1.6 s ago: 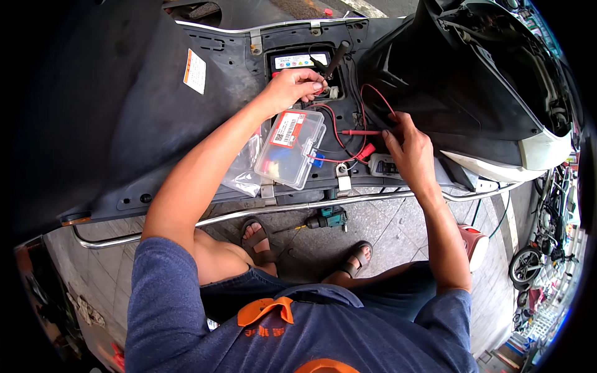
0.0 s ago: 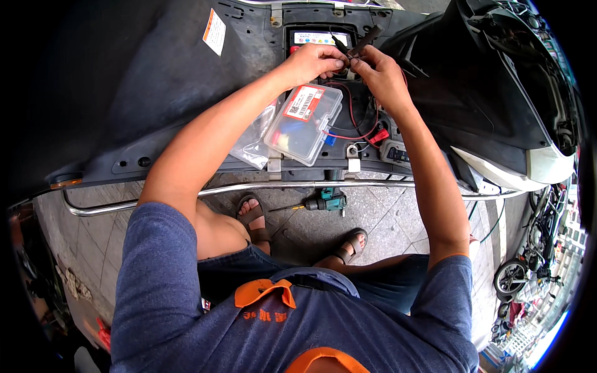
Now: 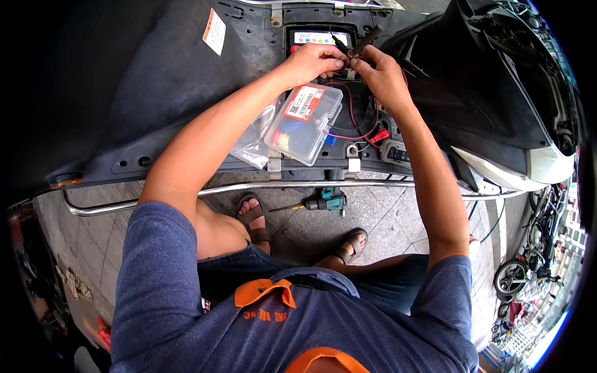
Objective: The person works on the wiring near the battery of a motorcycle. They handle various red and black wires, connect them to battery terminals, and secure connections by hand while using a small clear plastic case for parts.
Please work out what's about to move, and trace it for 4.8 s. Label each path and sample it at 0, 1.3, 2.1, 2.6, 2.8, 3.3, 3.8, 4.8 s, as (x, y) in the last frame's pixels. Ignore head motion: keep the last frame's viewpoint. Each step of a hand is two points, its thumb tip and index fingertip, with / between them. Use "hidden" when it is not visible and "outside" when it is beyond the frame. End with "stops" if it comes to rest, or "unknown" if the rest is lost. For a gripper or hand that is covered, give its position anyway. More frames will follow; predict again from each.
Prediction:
brown-handled metal pick tool: (362, 45) (365, 59) (357, 52) (362, 58) (364, 60) (365, 60) (368, 61) (354, 59)
left hand: (342, 65)/(346, 63) (337, 77)/(341, 65) stops

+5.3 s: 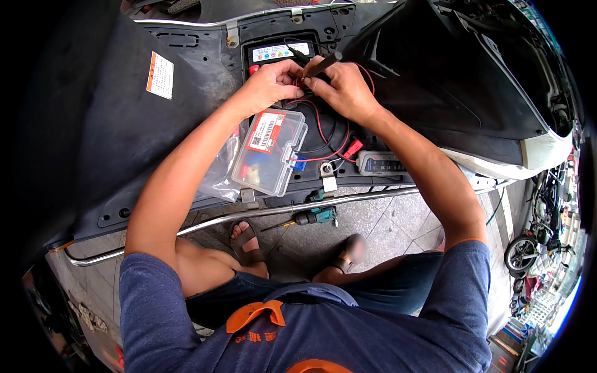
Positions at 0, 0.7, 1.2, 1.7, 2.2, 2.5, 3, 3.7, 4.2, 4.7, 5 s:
small round red wiring connector: (298, 82) (297, 81) (299, 82) (299, 82) (293, 73) (291, 71) (289, 69) (293, 76) (297, 81) (279, 67) (278, 68)
brown-handled metal pick tool: (317, 68) (319, 67) (361, 139) (331, 167) (321, 176) stops
red test probe with lead: hidden hidden hidden hidden hidden (341, 147) (360, 138) stops
left hand: (302, 94)/(306, 78) (301, 92)/(305, 78) (301, 93)/(306, 78) (299, 91)/(306, 78) (292, 80)/(299, 66) unknown
right hand: (310, 82)/(309, 77) (310, 78)/(309, 74) (348, 138)/(344, 128) (336, 154)/(329, 146) (339, 153)/(335, 146) (343, 150)/(340, 139) (338, 184)/(335, 172) (320, 62)/(321, 56) (302, 63)/(301, 50) (297, 62)/(295, 50) (296, 60)/(296, 51)

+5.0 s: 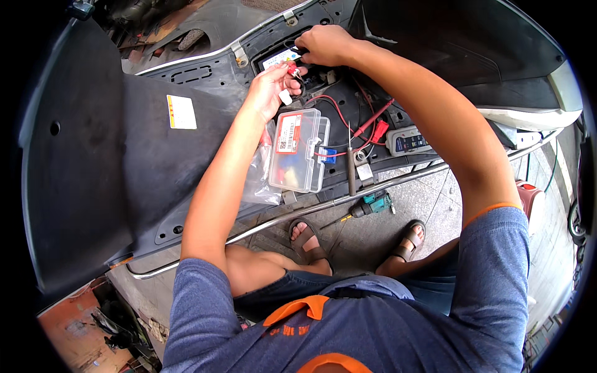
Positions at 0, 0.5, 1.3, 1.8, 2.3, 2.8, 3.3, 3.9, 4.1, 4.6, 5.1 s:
small round red wiring connector: (293, 71) (302, 68) (306, 68) (303, 66) (301, 61) (304, 66) (304, 65) (304, 65) (306, 65) (308, 67) (312, 70)
red plug with wire loop: (380, 131) (380, 131) (380, 131) (380, 131) (380, 131) (380, 131) (380, 131) (379, 126) (381, 127) (378, 87) (330, 72)
left hand: (285, 65)/(294, 65) (291, 66)/(300, 58) (295, 64)/(308, 62) (288, 58)/(307, 60) (294, 58)/(308, 60) (295, 60)/(305, 61) (295, 64)/(306, 60) (298, 70)/(307, 58) (301, 72)/(309, 59) (305, 75)/(313, 59) (307, 79)/(315, 62)
right hand: (306, 59)/(304, 50) (305, 53)/(305, 41) (319, 133)/(298, 121) (326, 96)/(326, 89) (306, 89)/(299, 77) (296, 144)/(275, 127) (299, 179)/(294, 168) (388, 124)/(379, 110) (389, 125)/(383, 112) (390, 93)/(384, 78) (333, 78)/(327, 67)

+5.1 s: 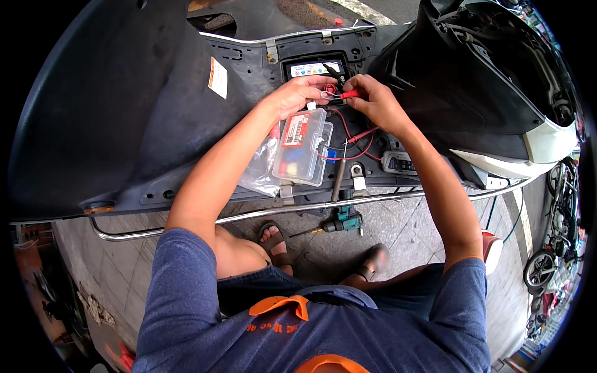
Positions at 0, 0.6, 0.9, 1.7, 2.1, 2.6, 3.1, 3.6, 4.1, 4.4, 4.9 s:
small round red wiring connector: (331, 89) (330, 87) (331, 90) (332, 93) (335, 90) (336, 91) (331, 92) (314, 84) (309, 83) stops
red plug with wire loop: (350, 94) (342, 74) (346, 84) (342, 91) (340, 87) (343, 86) (346, 112) (349, 140) (350, 134) stops
left hand: (326, 94)/(334, 82) (327, 93)/(334, 82) (328, 96)/(337, 85) (330, 100)/(338, 87) (332, 98)/(340, 85) (335, 101)/(342, 87) (331, 101)/(337, 87) (310, 77)/(320, 77) (305, 79)/(312, 77) (302, 80)/(310, 77) (307, 85)/(306, 83)
right hand: (350, 100)/(349, 89) (344, 81)/(340, 67) (346, 87)/(344, 77) (347, 94)/(349, 86) (346, 91)/(347, 83) (349, 90)/(350, 81) (357, 126)/(354, 118) (358, 146)/(352, 135) (378, 150)/(374, 137) (385, 189)/(386, 180) (390, 177)/(392, 169)

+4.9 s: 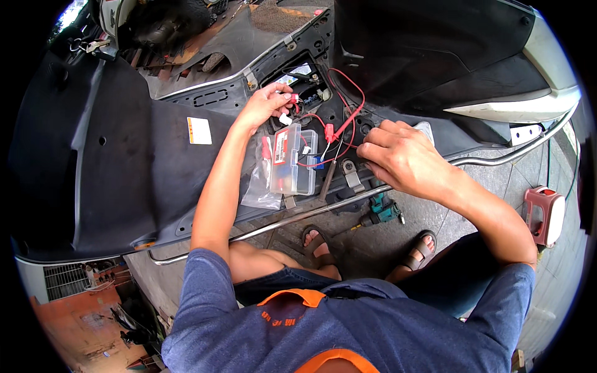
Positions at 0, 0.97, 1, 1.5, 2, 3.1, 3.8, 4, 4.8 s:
small round red wiring connector: (290, 98) (290, 98) (290, 98) (290, 99) (306, 95) (290, 98) (293, 101) (291, 101) (309, 102)
left hand: (289, 97)/(291, 93) (285, 97)/(289, 90) (286, 96)/(290, 90) (285, 99)/(289, 94) (263, 81)/(267, 74) (285, 98)/(290, 92) (289, 108)/(293, 97) (289, 109)/(294, 96) (311, 114)/(317, 96)
right hand: (377, 166)/(374, 157) (366, 180)/(368, 173) (367, 180)/(369, 173) (371, 174)/(371, 168) (375, 170)/(366, 160) (373, 169)/(364, 158) (386, 140)/(378, 129) (389, 125)/(382, 112) (310, 71)/(309, 65)

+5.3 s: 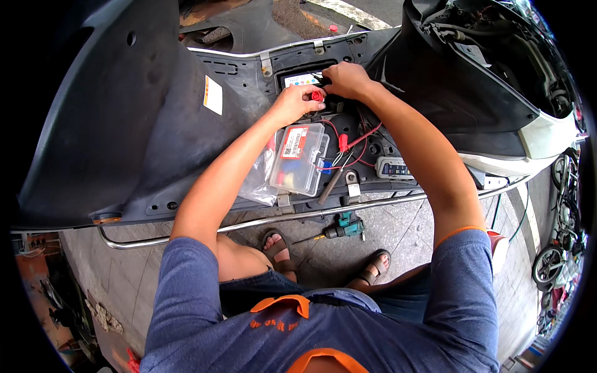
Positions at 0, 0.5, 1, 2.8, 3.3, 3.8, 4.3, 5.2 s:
black alligator clip with lead: (323, 80) (323, 80) (325, 79) hidden (322, 82) (323, 82) (326, 68) (364, 128)

